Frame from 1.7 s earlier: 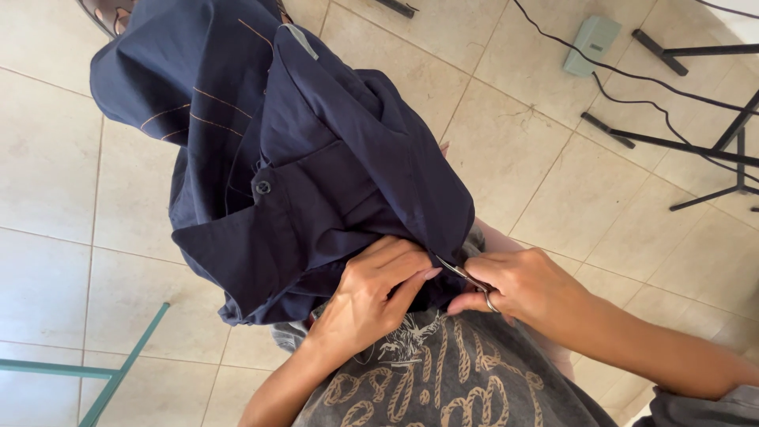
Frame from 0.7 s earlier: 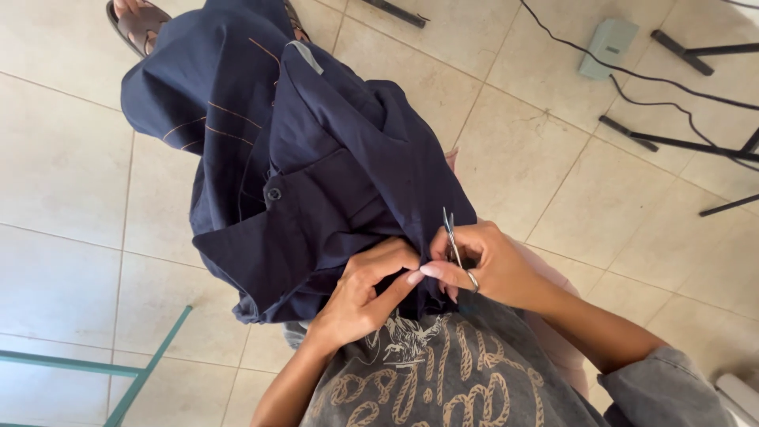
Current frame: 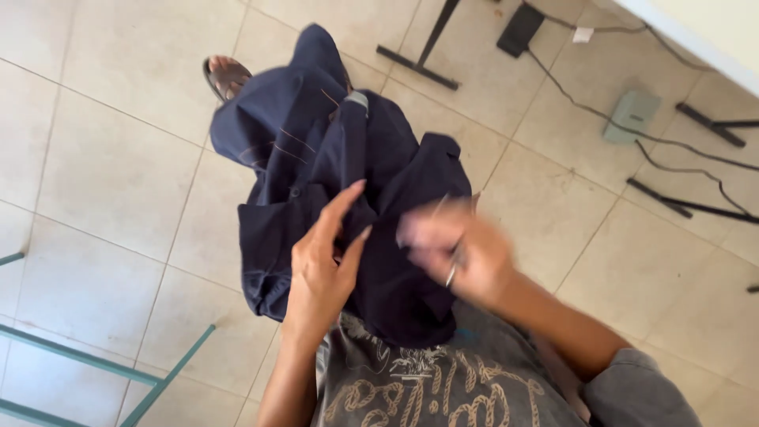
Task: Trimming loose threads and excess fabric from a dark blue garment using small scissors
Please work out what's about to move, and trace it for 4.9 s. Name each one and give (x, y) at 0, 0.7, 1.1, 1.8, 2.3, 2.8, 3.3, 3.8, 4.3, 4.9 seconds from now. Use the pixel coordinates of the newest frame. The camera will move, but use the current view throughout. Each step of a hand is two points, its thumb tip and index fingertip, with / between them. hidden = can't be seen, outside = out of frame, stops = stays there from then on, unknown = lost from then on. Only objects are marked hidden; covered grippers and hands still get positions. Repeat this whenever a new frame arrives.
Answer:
dark blue garment: (350, 196) (461, 215) outside (362, 159) (348, 148) (307, 197) (309, 182) (310, 186) (302, 191) (287, 209)
small metal scissors: (455, 255) outside outside outside (528, 180) (488, 238) (369, 273) (371, 269) (380, 272) (361, 236)
left hand: (367, 230)/(363, 182) outside/(640, 78) unknown
right hand: (409, 251)/(405, 239) (701, 191)/(749, 181) outside outside (512, 193)/(516, 187) (442, 279)/(426, 227) (369, 322)/(349, 283) (366, 312)/(354, 280) (371, 317)/(356, 281) (332, 249)/(349, 244)

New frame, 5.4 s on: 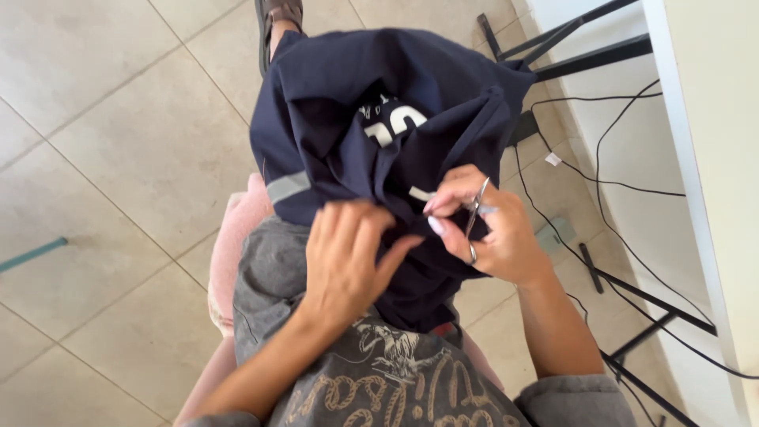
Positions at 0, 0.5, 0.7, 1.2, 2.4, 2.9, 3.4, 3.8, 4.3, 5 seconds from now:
dark blue garment: (389, 160) (392, 160) (393, 158) (394, 147) (428, 137) (414, 157) (425, 173) (428, 172) (424, 170) (429, 185)
small metal scissors: (476, 213) (514, 181) (517, 182) (469, 255) (604, 216) (626, 197) (595, 273) (545, 305) (523, 308) (436, 357)
left hand: (415, 238)/(391, 225) (413, 241)/(410, 223) (408, 217)/(406, 201) (424, 231)/(429, 220) (416, 167)/(437, 160) (426, 255)/(414, 238) (448, 273)/(448, 285) (454, 275)/(441, 294) (454, 308)/(451, 293) (425, 320)/(434, 314)
right hand: (428, 220)/(431, 201) (481, 183)/(491, 172) (486, 181)/(493, 171) (430, 265)/(480, 267) (576, 196)/(587, 192) (590, 174)/(620, 170) (550, 248)/(584, 254) (504, 288)/(508, 290) (488, 301)/(493, 296) (424, 395)/(397, 378)

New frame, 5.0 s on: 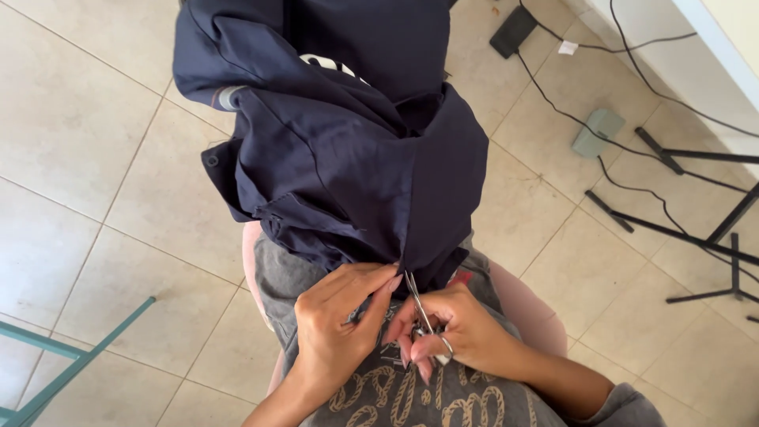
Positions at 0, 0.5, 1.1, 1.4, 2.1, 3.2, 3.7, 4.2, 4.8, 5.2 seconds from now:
dark blue garment: (346, 142) (342, 146) (347, 145) (345, 144) (346, 142) (408, 198) (374, 228) (366, 195) (362, 177) (359, 189)
small metal scissors: (422, 311) (424, 305) (420, 304) (415, 300) (462, 241) (688, 55) (612, 82) (512, 207) (563, 132) (512, 123)
left hand: (393, 279)/(399, 270) (388, 285)/(395, 275) (387, 284)/(391, 274) (382, 284)/(387, 275) (375, 272)/(381, 277) (213, 207)/(320, 132) (348, 199)/(386, 201) (372, 214)/(399, 224) (451, 324)/(453, 281) (471, 353)/(376, 318)
right hand: (409, 353)/(394, 341) (395, 340)/(416, 313) (390, 343)/(400, 332) (384, 332)/(400, 329) (419, 241)/(444, 261) (602, 73)/(623, 63) (483, 129)/(488, 9) (499, 188)/(476, 176) (470, 154)/(470, 126) (425, 151)/(429, 121)

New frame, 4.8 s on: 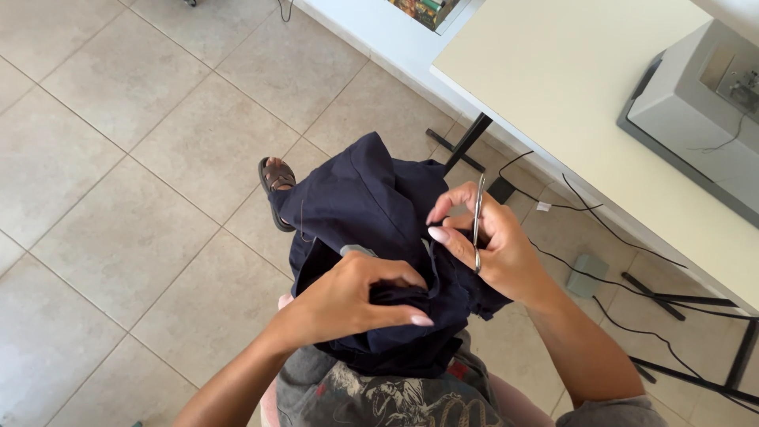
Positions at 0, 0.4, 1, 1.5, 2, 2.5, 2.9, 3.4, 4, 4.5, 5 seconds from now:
dark blue garment: (379, 237) (378, 241) (372, 211) (368, 217) (366, 231) (370, 228) stops
small metal scissors: (477, 221) (451, 215) (349, 224) (300, 232) (474, 225) (444, 357) (446, 355) (441, 346) stops
left hand: (425, 318)/(428, 301) (437, 340)/(382, 317) (434, 347)/(428, 290) (414, 345)/(412, 321) (416, 335)/(411, 324) (420, 329)/(422, 318) (421, 329)/(423, 318) (418, 332)/(422, 324) (421, 324)/(423, 315) stops
right hand: (434, 231)/(434, 218) (411, 225)/(413, 214) (321, 246)/(313, 223) (282, 270)/(282, 243) (435, 258)/(428, 206) (456, 382)/(416, 406) (464, 384)/(411, 402) (431, 377)/(424, 372) (445, 378)/(425, 380) (429, 382)/(430, 380) (439, 379)/(428, 382)

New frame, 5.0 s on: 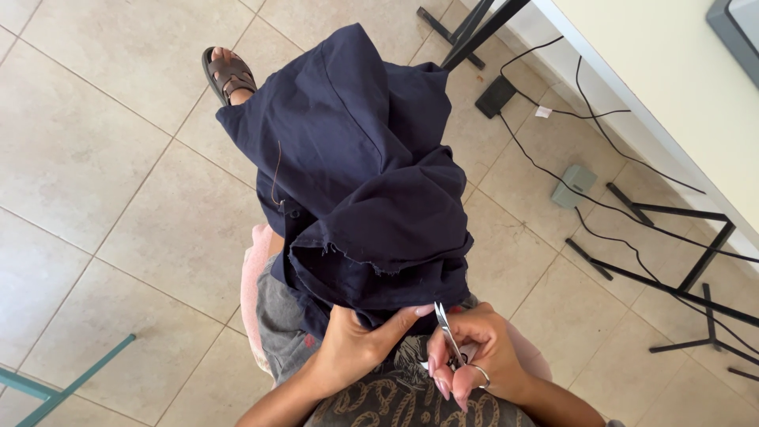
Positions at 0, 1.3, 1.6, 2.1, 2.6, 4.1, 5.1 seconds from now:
left hand: (428, 307)/(430, 298) (428, 310)/(431, 298) (425, 309)/(426, 301) (428, 311)/(430, 304) (427, 309)/(424, 306) (425, 310)/(420, 307) (430, 312)/(418, 321)
right hand: (457, 389)/(436, 369) (444, 375)/(437, 365) (454, 393)/(434, 373) (445, 378)/(439, 366) (453, 391)/(434, 371) (444, 393)/(430, 373) (429, 378)/(430, 370)

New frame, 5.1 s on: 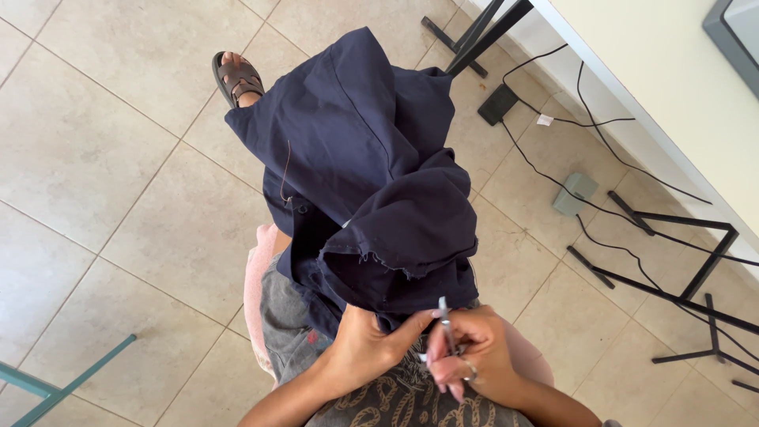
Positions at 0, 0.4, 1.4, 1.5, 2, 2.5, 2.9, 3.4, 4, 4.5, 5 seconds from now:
right hand: (431, 370)/(432, 363) (444, 386)/(431, 370) (448, 389)/(432, 372) (450, 389)/(433, 371) (448, 389)/(434, 372) (448, 379)/(434, 368) (450, 389)/(432, 373) (432, 377)/(436, 368) (421, 372)/(435, 369) (452, 385)/(435, 371) (449, 389)/(432, 374)

